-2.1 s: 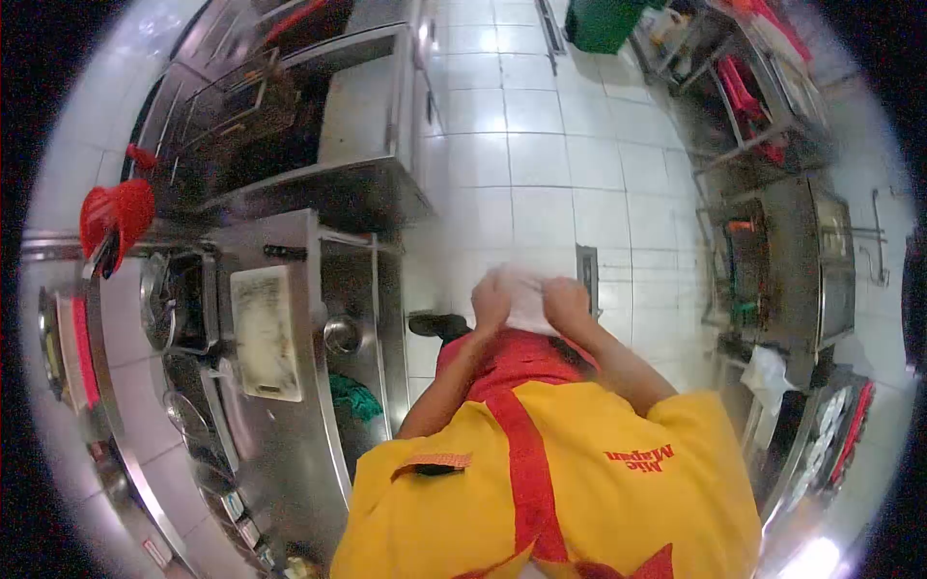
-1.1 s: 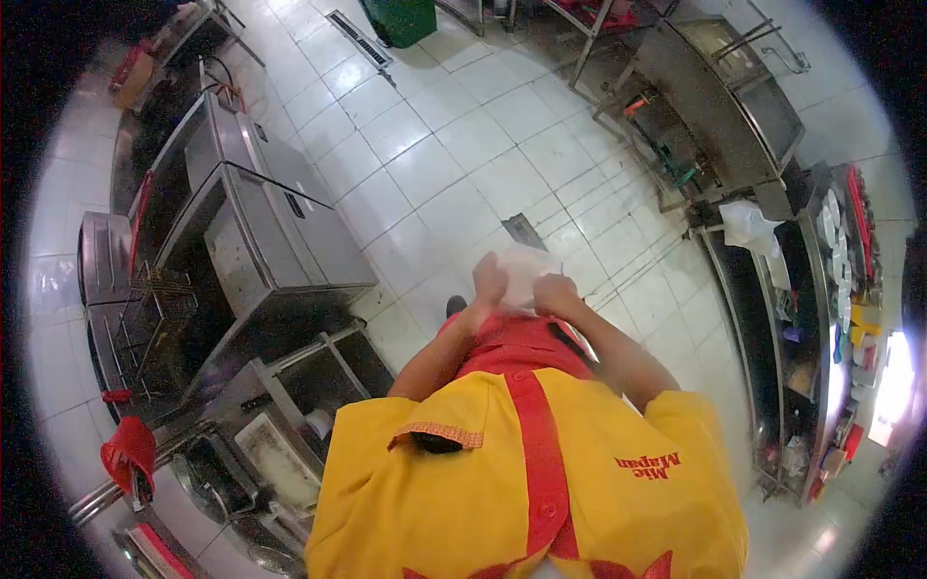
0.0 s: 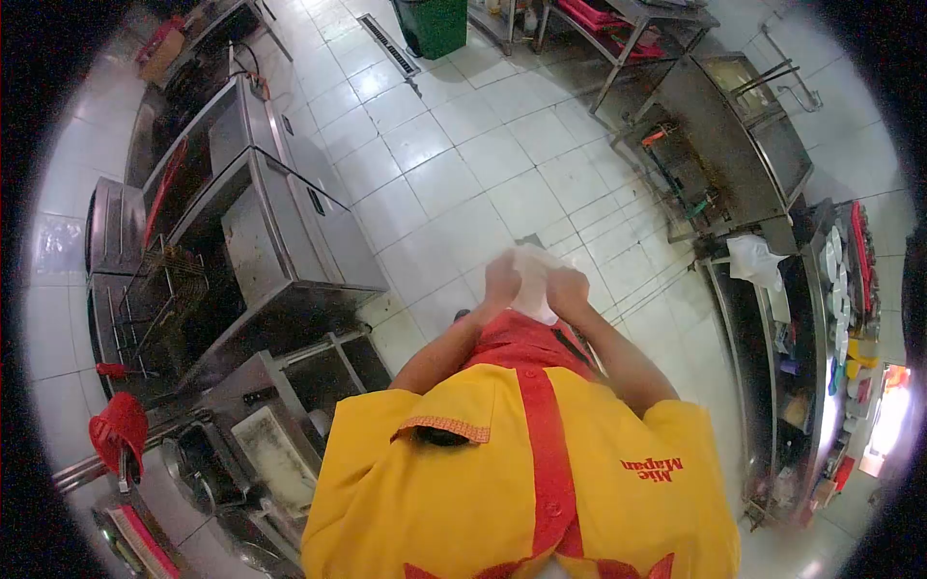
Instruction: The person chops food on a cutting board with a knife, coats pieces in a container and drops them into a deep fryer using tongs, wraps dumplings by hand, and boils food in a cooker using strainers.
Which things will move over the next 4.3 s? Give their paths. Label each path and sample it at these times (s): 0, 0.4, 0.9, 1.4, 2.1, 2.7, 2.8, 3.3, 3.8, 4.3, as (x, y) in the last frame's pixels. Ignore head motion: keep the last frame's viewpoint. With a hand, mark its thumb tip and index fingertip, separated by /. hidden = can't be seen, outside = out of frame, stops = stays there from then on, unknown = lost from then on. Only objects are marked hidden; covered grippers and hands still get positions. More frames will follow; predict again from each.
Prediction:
translucent plastic flour container: (533, 278) (526, 277) (529, 281) (525, 275) (520, 272) (511, 277) (505, 280) (464, 302) (354, 360) (265, 415)
metal tongs: hidden hidden hidden hidden (525, 280) (518, 282) (518, 277) (487, 297) (413, 356) (305, 399)
left hand: (512, 265)/(515, 257) (505, 266)/(508, 255) (506, 267)/(512, 258) (500, 266)/(505, 252) (500, 262)/(503, 243) (478, 275)/(480, 245) (473, 279)/(475, 248) (442, 324)/(425, 294) (358, 393)/(331, 376) (284, 440)/(260, 438)
right hand: (548, 288)/(552, 285) (545, 288)/(550, 285) (550, 289)/(552, 288) (545, 296)/(549, 296) (537, 289)/(539, 291) (530, 292)/(531, 289) (529, 288)/(531, 285) (495, 312)/(502, 306) (446, 361)/(424, 341) (316, 407)/(319, 390)

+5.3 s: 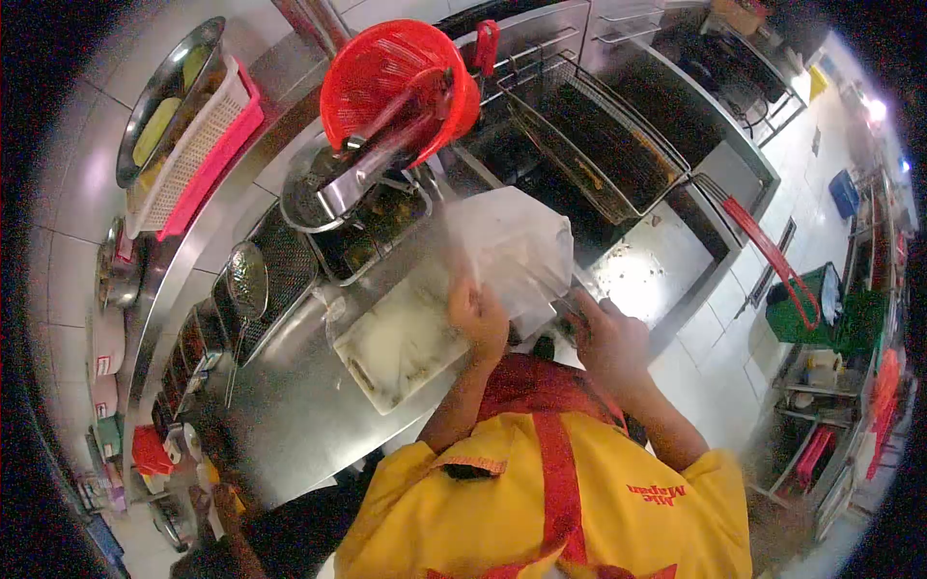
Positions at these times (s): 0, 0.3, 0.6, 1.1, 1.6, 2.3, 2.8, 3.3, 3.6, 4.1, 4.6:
translucent plastic flour container: (510, 256) (500, 219) (490, 220) (480, 228) (472, 222) (479, 225) (479, 217) (480, 234) (482, 226) stops
metal tongs: (556, 295) (559, 253) (626, 157) (627, 130) (543, 255) (522, 252) (558, 213) (608, 153) (596, 174) (502, 250) (528, 242)
flour-coated food piece: hidden (519, 226) (581, 146) (616, 182) stops
flour-coated food piece: hidden hidden hidden hidden hidden hidden (507, 185) (563, 164) (585, 156) stops
left hand: (484, 290)/(459, 246) (475, 255)/(452, 210) (459, 247)/(455, 225) (453, 256)/(434, 226) (457, 254)/(429, 219) (458, 262)/(432, 222) (455, 245)/(431, 209) (452, 262)/(425, 224) (456, 252)/(433, 216) (467, 261)/(446, 218) (461, 255)/(433, 214)
right hand: (576, 319)/(579, 295) (586, 284)/(587, 259) (656, 184)/(664, 180) (656, 142)/(666, 135) (569, 282)/(582, 267) (541, 281)/(553, 265) (586, 245)/(592, 223) (622, 165)/(635, 154) (640, 199)/(644, 186) (517, 275)/(531, 269) (554, 268)/(559, 257)

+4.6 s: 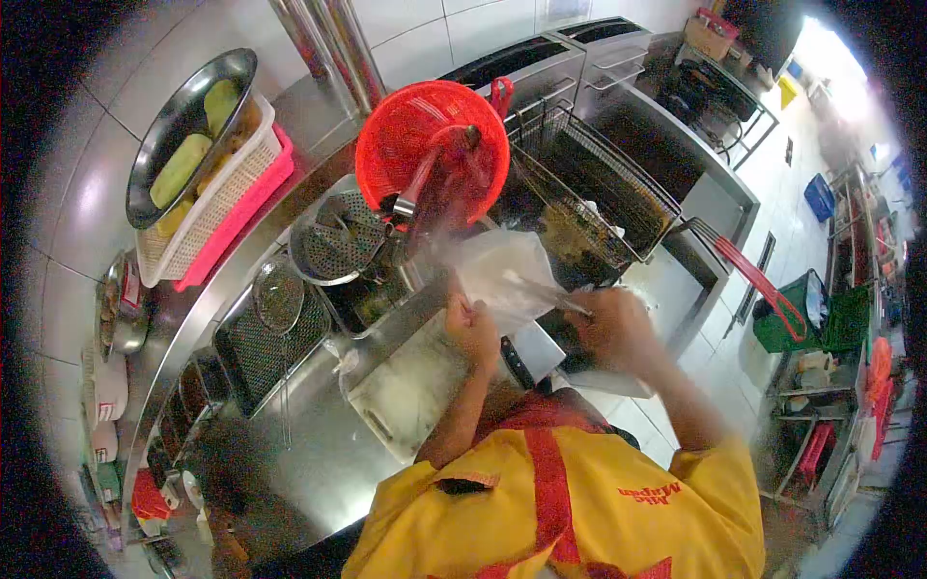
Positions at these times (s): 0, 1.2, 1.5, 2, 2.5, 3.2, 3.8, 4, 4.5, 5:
metal tongs: (550, 295) (542, 304) (530, 302) (530, 298) (633, 197) (654, 192) (539, 293) (540, 295) (600, 256) (641, 202)
flour-coated food piece: hidden hidden hidden (499, 282) (597, 184) (606, 220) stops
flour-coated food piece: hidden hidden hidden hidden hidden hidden hidden hidden (555, 234) (601, 222)
left hand: (482, 308)/(454, 269) (498, 317)/(474, 268) (492, 318)/(470, 274) (479, 303)/(456, 271) (477, 304)/(455, 270) (482, 309)/(463, 273) (496, 307)/(471, 265) (495, 307)/(473, 268) (477, 299)/(451, 263) (481, 316)/(460, 282)
right hand: (576, 318)/(578, 307) (549, 317)/(564, 306) (537, 313)/(554, 308) (552, 321)/(564, 322) (653, 205)/(664, 210) (672, 197)/(692, 198) (546, 304)/(562, 302) (554, 309)/(563, 311) (637, 280)/(641, 286) (646, 220)/(655, 221)

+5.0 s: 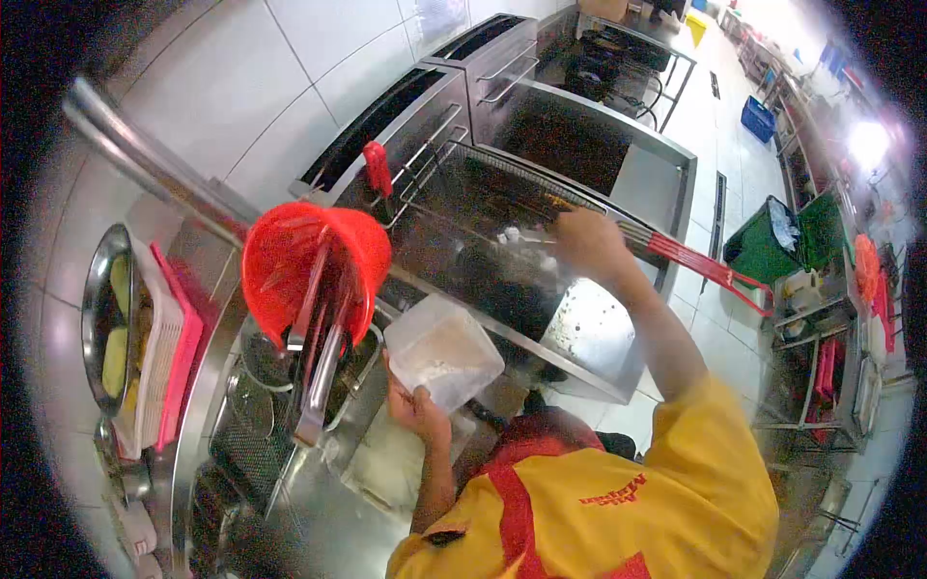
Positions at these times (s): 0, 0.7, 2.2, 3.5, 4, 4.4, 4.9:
translucent plastic flour container: (442, 353) (463, 343) (462, 341) (439, 337) (437, 337) (434, 340) (427, 346)
metal tongs: (550, 227) (501, 358) (478, 370) (513, 367) (475, 362) (476, 362) (545, 242)
flour-coated food piece: (506, 273) (560, 233) hidden hidden hidden hidden hidden
left hand: (424, 389)/(395, 363) (443, 379)/(418, 342) (444, 383)/(419, 351) (427, 376)/(399, 350) (425, 381)/(404, 355) (423, 381)/(387, 352) (404, 375)/(398, 372)
right hand: (561, 245)/(572, 241) (531, 381)/(540, 362) (505, 393)/(518, 381) (548, 386)/(551, 360) (497, 374)/(508, 370) (506, 382)/(508, 370) (570, 258)/(588, 256)

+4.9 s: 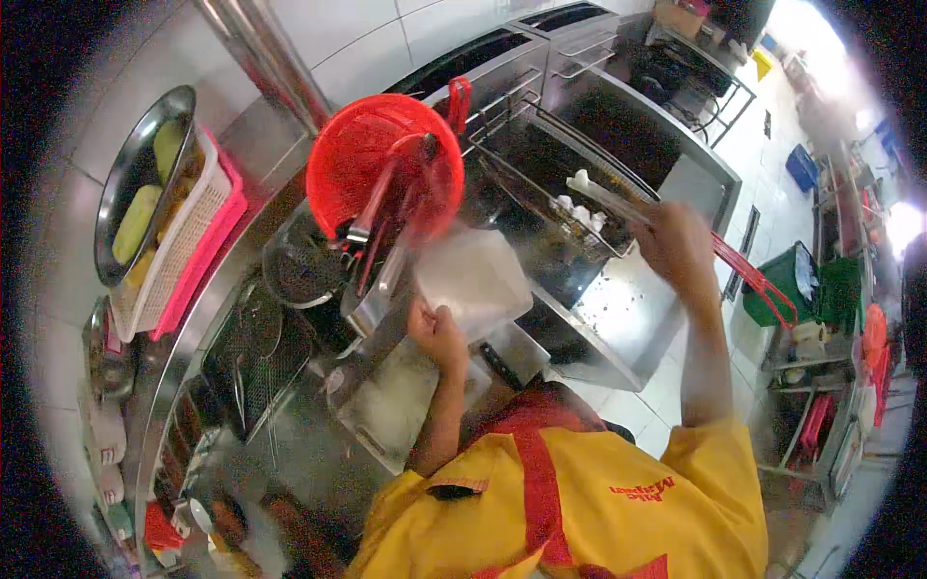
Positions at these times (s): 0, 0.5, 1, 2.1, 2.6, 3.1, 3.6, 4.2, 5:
translucent plastic flour container: (472, 282) (479, 284) (491, 280) (478, 290) (496, 282) (496, 280) (488, 285) (440, 344) (487, 484)
metal tongs: (616, 203) (600, 196) (528, 292) (589, 178) (524, 301) (523, 315) (501, 322) (482, 359) (507, 470)
wire fryer basket with red handle: (565, 181) (565, 181) (565, 181) (565, 181) (565, 181) (565, 181) (565, 181) (565, 181) (597, 190)
flour-coated food piece: (579, 179) (571, 201) stops
left hand: (442, 308)/(437, 302) (447, 312)/(442, 319) (471, 318)/(453, 299) (450, 325)/(443, 320) (473, 320)/(465, 301) (476, 327)/(449, 283) (464, 323)/(447, 295) (414, 376)/(396, 371) (488, 524)/(472, 527)
right hand: (637, 222)/(651, 225) (624, 216)/(648, 215) (542, 312)/(555, 312) (621, 202)/(634, 200) (524, 302)/(537, 303) (525, 326)/(541, 337) (514, 343)/(531, 348) (570, 321)/(592, 278) (705, 270)/(716, 269)

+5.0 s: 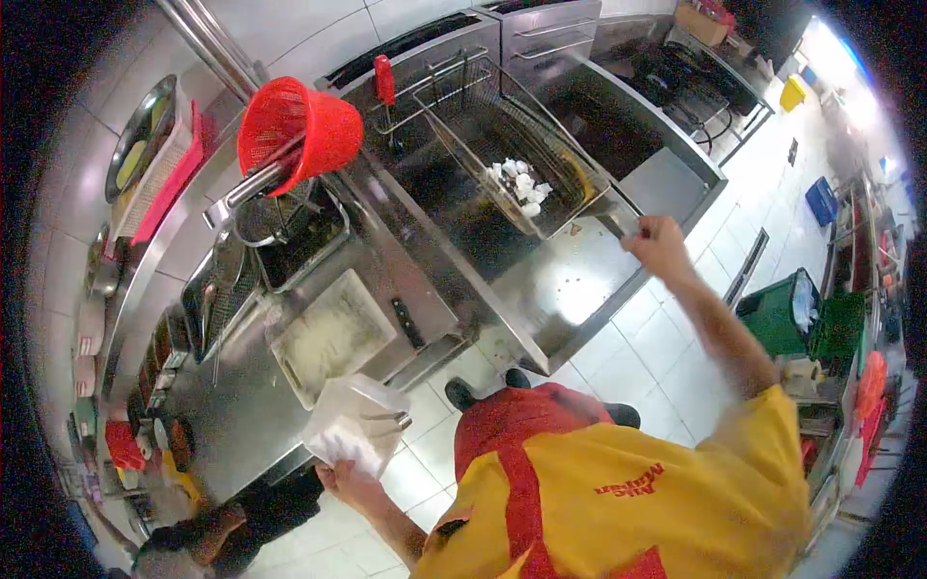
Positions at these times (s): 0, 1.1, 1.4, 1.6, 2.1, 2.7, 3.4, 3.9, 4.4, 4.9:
translucent plastic flour container: (356, 424) (414, 393) hidden hidden hidden hidden hidden hidden hidden hidden
wire fryer basket with red handle: (514, 156) (492, 232) (484, 209) (484, 209) (484, 209) hidden hidden hidden hidden hidden
translucent plastic lid: hidden hidden hidden hidden hidden hidden (854, 476) (858, 475) (860, 500) (846, 504)
left hand: (347, 463)/(333, 462) (403, 411)/(410, 408) (430, 379)/(430, 373) (440, 365)/(430, 355) (547, 452)/(550, 446) (670, 476)/(654, 472) (821, 465)/(817, 463) (863, 447)/(860, 443) (867, 476)/(868, 477) (861, 473)/(861, 475)
right hand: (622, 243)/(641, 246) (534, 268)/(544, 267) (593, 341)/(606, 331) (633, 480)/(644, 473) (587, 554)/(586, 556) (679, 551)/(674, 550) (803, 517)/(800, 516) (845, 482)/(844, 484) (853, 505)/(850, 506) (848, 505)/(846, 507)

